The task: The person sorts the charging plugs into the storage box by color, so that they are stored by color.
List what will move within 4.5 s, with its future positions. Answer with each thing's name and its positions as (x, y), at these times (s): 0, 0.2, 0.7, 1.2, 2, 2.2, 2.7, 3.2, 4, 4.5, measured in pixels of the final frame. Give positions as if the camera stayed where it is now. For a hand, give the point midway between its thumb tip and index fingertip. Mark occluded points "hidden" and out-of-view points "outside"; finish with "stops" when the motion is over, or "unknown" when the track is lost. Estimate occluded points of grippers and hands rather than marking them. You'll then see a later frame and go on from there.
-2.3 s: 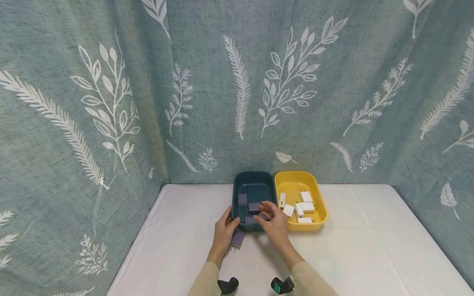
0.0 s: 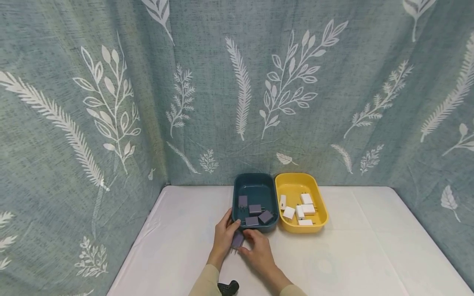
purple charging plug: (238, 241) (238, 240) (242, 241) (247, 241) (252, 225) (256, 222) (264, 208) (264, 200) (269, 187) (261, 190)
right hand: (231, 237) (232, 237) (236, 237) (241, 237) (248, 224) (251, 218) (257, 204) (258, 196) (261, 182) (270, 183)

